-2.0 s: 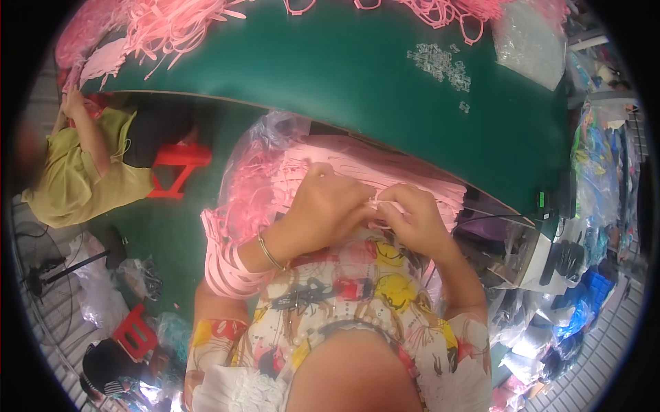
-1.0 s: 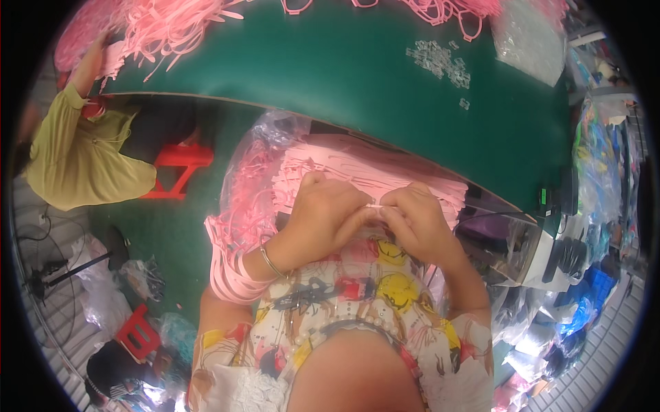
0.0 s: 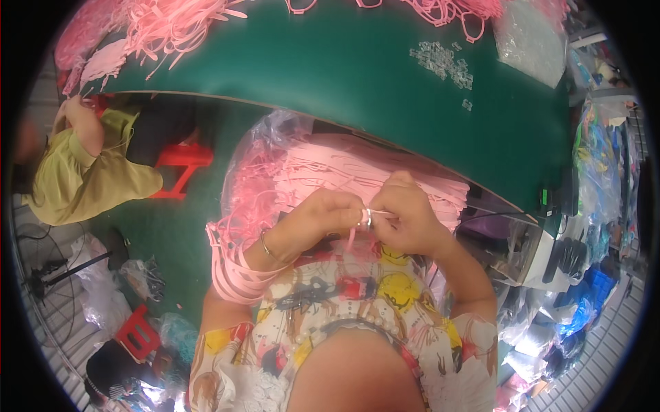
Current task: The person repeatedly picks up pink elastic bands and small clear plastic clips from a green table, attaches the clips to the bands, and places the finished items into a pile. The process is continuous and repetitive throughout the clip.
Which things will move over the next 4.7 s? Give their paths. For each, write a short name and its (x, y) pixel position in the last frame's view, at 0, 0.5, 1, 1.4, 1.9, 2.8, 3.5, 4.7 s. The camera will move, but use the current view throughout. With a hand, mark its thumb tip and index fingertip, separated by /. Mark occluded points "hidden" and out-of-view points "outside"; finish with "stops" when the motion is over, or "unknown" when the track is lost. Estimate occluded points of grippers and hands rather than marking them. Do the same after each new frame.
pink goggle frame with elastic strap: (367, 218) (367, 172) (496, 179) (458, 169) (377, 188) (394, 195) (392, 194) (391, 201)
left hand: (360, 214)/(360, 223) (341, 201)/(345, 193) (320, 187)/(333, 172) (295, 171)/(307, 152) (326, 169)/(342, 144) (347, 195)/(362, 141) (348, 196)/(364, 146) (350, 185)/(358, 197)
right hand: (374, 214)/(375, 211) (402, 203)/(395, 197) (564, 192)/(542, 190) (507, 204)/(490, 192) (400, 204)/(390, 199) (394, 212)/(401, 165) (393, 213)/(398, 167) (394, 219)/(394, 189)

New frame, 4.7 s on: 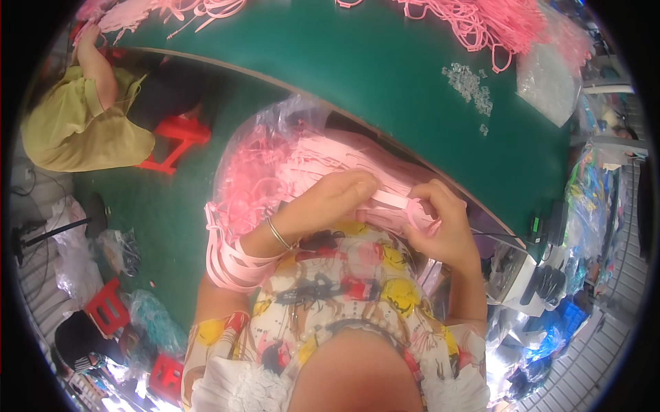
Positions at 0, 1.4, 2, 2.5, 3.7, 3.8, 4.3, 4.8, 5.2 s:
pink goggle frame with elastic strap: (408, 207) (434, 216) (445, 228) (443, 231) (422, 228) (417, 219) (418, 231) (415, 215) (418, 217)
small clear plastic clip: hidden hidden hidden (444, 221) (423, 231) (421, 232) (416, 234) (414, 223) (412, 213)
left hand: (374, 186)/(376, 199) (420, 207)/(412, 204) (469, 129)/(473, 120) (439, 219)/(443, 217) (415, 235)/(421, 231) (412, 238)/(414, 233) (413, 234)/(416, 236) (405, 225)/(405, 234) (407, 214)/(406, 211)
right hand: (408, 225)/(412, 197) (437, 238)/(442, 240) (439, 239)/(440, 241) (441, 241)/(444, 238) (431, 235)/(429, 239) (428, 237)/(426, 240) (420, 236)/(423, 234) (405, 239)/(415, 222) (411, 223)/(418, 212)

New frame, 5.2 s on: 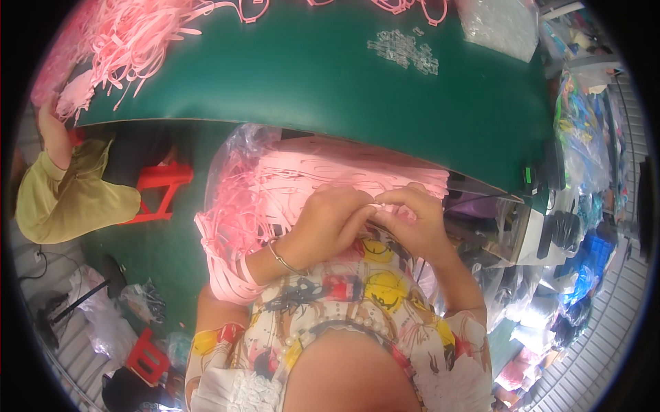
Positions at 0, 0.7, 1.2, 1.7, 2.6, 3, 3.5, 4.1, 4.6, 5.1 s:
pink goggle frame with elastic strap: (382, 208) (372, 219) (352, 175) (247, 224) hidden hidden hidden hidden hidden hidden
small clear plastic clip: (374, 206) (373, 220) hidden hidden hidden hidden hidden hidden hidden hidden
bunch of pink goggle frames: hidden hidden hidden outside outside outside (301, 9) (299, 27) (306, 25) (323, 38)
left hand: (367, 209)/(368, 205) (369, 226)/(370, 228) (334, 193)/(342, 192) (351, 190)/(369, 180) (379, 179)/(387, 166) (360, 153)/(364, 142) (299, 90)/(299, 71) (276, 53)/(280, 56) (259, 64)/(261, 63) (296, 71)/(283, 48)
right hand: (377, 216)/(380, 202) (379, 224)/(377, 213) (369, 199)/(373, 182) (245, 248)/(249, 254) outside (369, 17)/outside (355, 57)/(331, 18) (346, 40)/(337, 29) outside (358, 11)/outside

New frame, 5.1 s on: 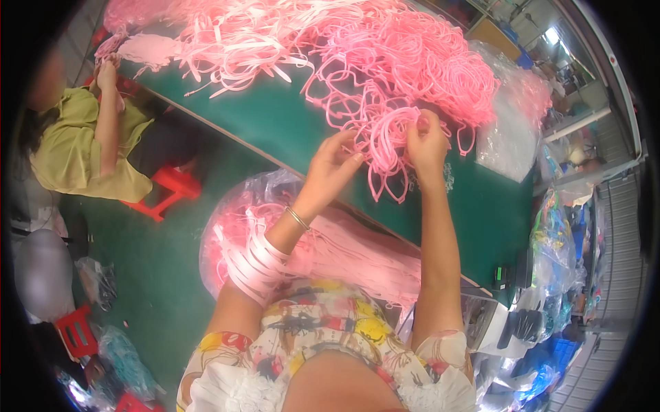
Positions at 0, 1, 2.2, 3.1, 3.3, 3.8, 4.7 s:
bunch of pink goggle frames: (387, 139) (396, 143) (393, 152) stops
pink goggle frame: hidden hidden (375, 295) (375, 292) (387, 292) (376, 285) (353, 288)
light pink elastic strap: hidden hidden hidden (406, 303) (395, 298) (401, 283) (372, 280)
left hand: (359, 155)/(354, 132) (386, 202)/(405, 185) (378, 294)/(372, 296) (377, 293)/(372, 295) (388, 302)/(385, 302) (377, 283)/(377, 283) (354, 278)/(356, 285)
right hand: (411, 124)/(421, 112) (436, 158)/(437, 156) (407, 276)/(410, 271) (406, 303)/(409, 299) (408, 307)/(408, 302) (406, 296)/(403, 288) (378, 276)/(372, 278)

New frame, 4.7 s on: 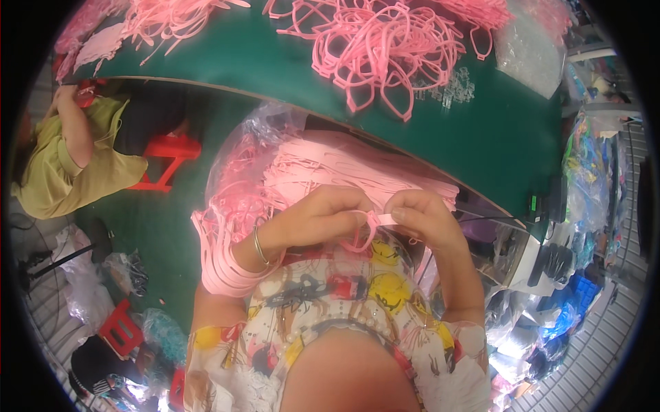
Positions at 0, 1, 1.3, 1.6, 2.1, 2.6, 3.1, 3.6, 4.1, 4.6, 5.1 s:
pink goggle frame: (362, 233) (372, 211) (333, 225) (317, 231) (316, 239) (320, 238) (322, 239) (328, 237) (352, 236) (351, 234) hidden
light pink elastic strap: (386, 219) (384, 199) (358, 205) (361, 208) (358, 218) (362, 216) (364, 216) (367, 213) (384, 221) (378, 216) (369, 215)
small clear plastic clip: hidden hidden hidden hidden hidden hidden hidden hidden (446, 100) (440, 132) (371, 199)
left hand: (361, 220)/(366, 228) (363, 205)/(366, 205) (338, 209)/(346, 210) (336, 210)/(335, 220) (329, 222)/(327, 230) (333, 222)/(332, 230) (335, 224)/(334, 232) (336, 224)/(337, 231) (361, 225)/(360, 232) (356, 220)/(359, 228) (354, 219)/(357, 223)
right hand: (392, 214)/(386, 217) (389, 226)/(394, 221) (374, 192)/(370, 192) (384, 205)/(383, 204) (386, 219)/(384, 212) (391, 209)/(383, 201) (393, 207)/(387, 198) (391, 204)/(387, 195) (446, 106)/(453, 101) (442, 139)/(435, 137) (377, 207)/(375, 197)

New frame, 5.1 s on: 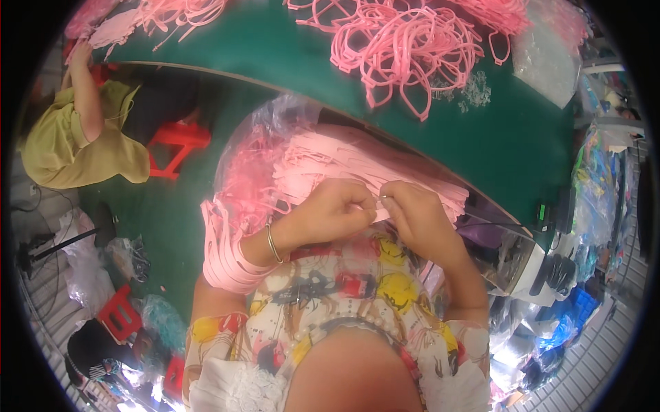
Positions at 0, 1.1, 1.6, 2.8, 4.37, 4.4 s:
light pink elastic strap: (381, 213) (375, 226) (378, 220) (379, 204) stops
small clear plastic clip: (383, 197) (373, 213) (378, 212) (372, 203) (370, 214) (370, 213)
left hand: (364, 216)/(367, 220) (359, 227)/(359, 231) (366, 218)/(365, 221) (364, 207)/(370, 196) (362, 222)/(361, 221) (362, 220)/(361, 222)
right hand: (389, 206)/(387, 195) (389, 232)/(379, 218) (388, 227)/(383, 214) (381, 203)/(379, 200) (375, 212)/(375, 219) (376, 212)/(375, 217)

